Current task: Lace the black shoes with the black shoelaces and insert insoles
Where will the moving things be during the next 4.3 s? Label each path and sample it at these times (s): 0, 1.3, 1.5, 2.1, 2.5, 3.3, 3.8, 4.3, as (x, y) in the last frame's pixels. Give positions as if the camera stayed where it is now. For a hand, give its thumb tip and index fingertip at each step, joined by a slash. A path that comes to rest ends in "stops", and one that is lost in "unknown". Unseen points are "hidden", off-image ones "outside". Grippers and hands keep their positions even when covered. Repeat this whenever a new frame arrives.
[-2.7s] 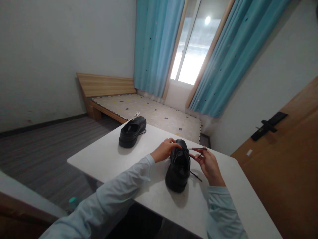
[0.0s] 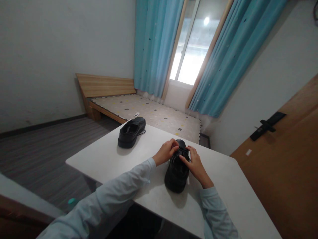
black shoelace: (179, 148) (177, 148) (175, 147) (172, 143) (173, 143) (175, 138) (183, 149) (186, 150)
left hand: (178, 148)/(178, 147) (175, 149)/(176, 146) (173, 148)/(174, 142) (169, 141)/(171, 141) (171, 141)/(174, 141) (171, 139)/(170, 139) (177, 149)/(179, 147) (180, 159)/(181, 149)
right hand: (180, 156)/(184, 148) (181, 156)/(187, 146) (180, 156)/(187, 146) (181, 156)/(188, 145) (180, 156)/(189, 146) (180, 156)/(188, 146) (190, 151)/(189, 151) (189, 152)/(188, 153)

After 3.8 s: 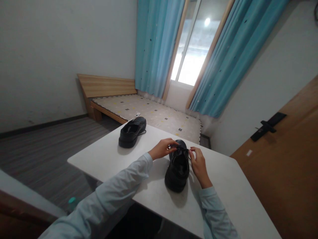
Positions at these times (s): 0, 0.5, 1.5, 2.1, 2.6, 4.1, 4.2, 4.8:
black shoelace: (183, 149) (186, 150) (189, 152) (191, 152) (191, 153) (199, 149) (200, 149) (195, 150)
left hand: (177, 149)/(179, 146) (179, 158)/(181, 149) stops
right hand: (190, 151)/(188, 151) (189, 152)/(188, 152) (189, 154)/(189, 150) (192, 149)/(192, 152) (190, 151)/(191, 154) (206, 148)/(207, 149) (206, 148)/(206, 150) (195, 150)/(199, 147)

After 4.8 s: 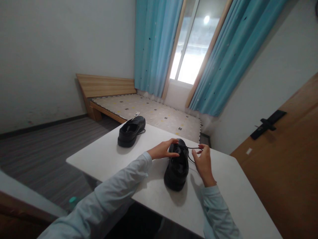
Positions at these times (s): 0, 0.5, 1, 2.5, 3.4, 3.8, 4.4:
black shoelace: (194, 149) (188, 151) (188, 151) (182, 148) (180, 147) stops
left hand: (178, 156)/(179, 143) (177, 149)/(178, 142) (175, 147)/(174, 146) (175, 145)/(174, 144) (176, 144)/(175, 145) (175, 148)/(175, 147) (175, 145)/(175, 143)
right hand: (194, 149)/(198, 146) (182, 152)/(188, 143) stops

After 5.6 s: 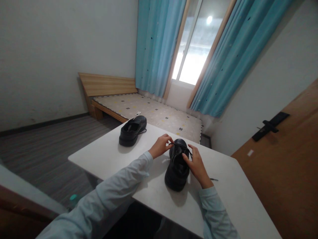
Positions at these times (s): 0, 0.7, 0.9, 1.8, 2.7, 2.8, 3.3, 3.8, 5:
black shoelace: (176, 145) (176, 140) (176, 140) (172, 143) (173, 137) (173, 137) (170, 135) (182, 145) (192, 150)
left hand: (173, 145)/(174, 145) (174, 137)/(171, 138) (174, 137)/(171, 139) (169, 144)/(169, 144) (170, 132)/(169, 135) (169, 132)/(168, 135) (164, 128)/(163, 131) (176, 141)/(177, 140) (180, 147)/(181, 144)

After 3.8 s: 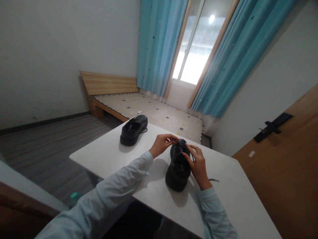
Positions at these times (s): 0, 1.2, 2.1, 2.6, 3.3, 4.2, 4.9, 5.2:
black shoelace: (183, 145) (193, 150) (193, 155) (192, 156) (189, 153) (181, 148) (180, 146) (179, 145)
left hand: (177, 141)/(179, 140) (181, 147)/(182, 144) (176, 146)/(178, 145) (174, 146)/(177, 144) (175, 145)/(176, 144) (175, 145)/(175, 145) (174, 140)/(174, 140) (173, 143)/(173, 143)
right hand: (184, 153)/(185, 143) (197, 150)/(196, 146) (200, 154)/(197, 149) (197, 159)/(190, 145) (184, 153)/(188, 145) stops

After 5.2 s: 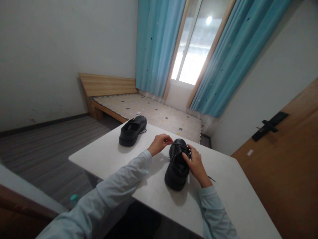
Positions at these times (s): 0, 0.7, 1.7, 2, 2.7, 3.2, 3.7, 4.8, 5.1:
black shoelace: (177, 145) (171, 141) (170, 138) (173, 144) (172, 145) (171, 143) (167, 134) (159, 127) (154, 129)
left hand: (172, 143)/(172, 142) (166, 140)/(166, 139) (167, 132)/(163, 132) (173, 141)/(169, 139) (171, 147)/(174, 147) (170, 141)/(171, 143) (162, 130)/(160, 131) (156, 124)/(153, 126) (152, 122)/(151, 123)

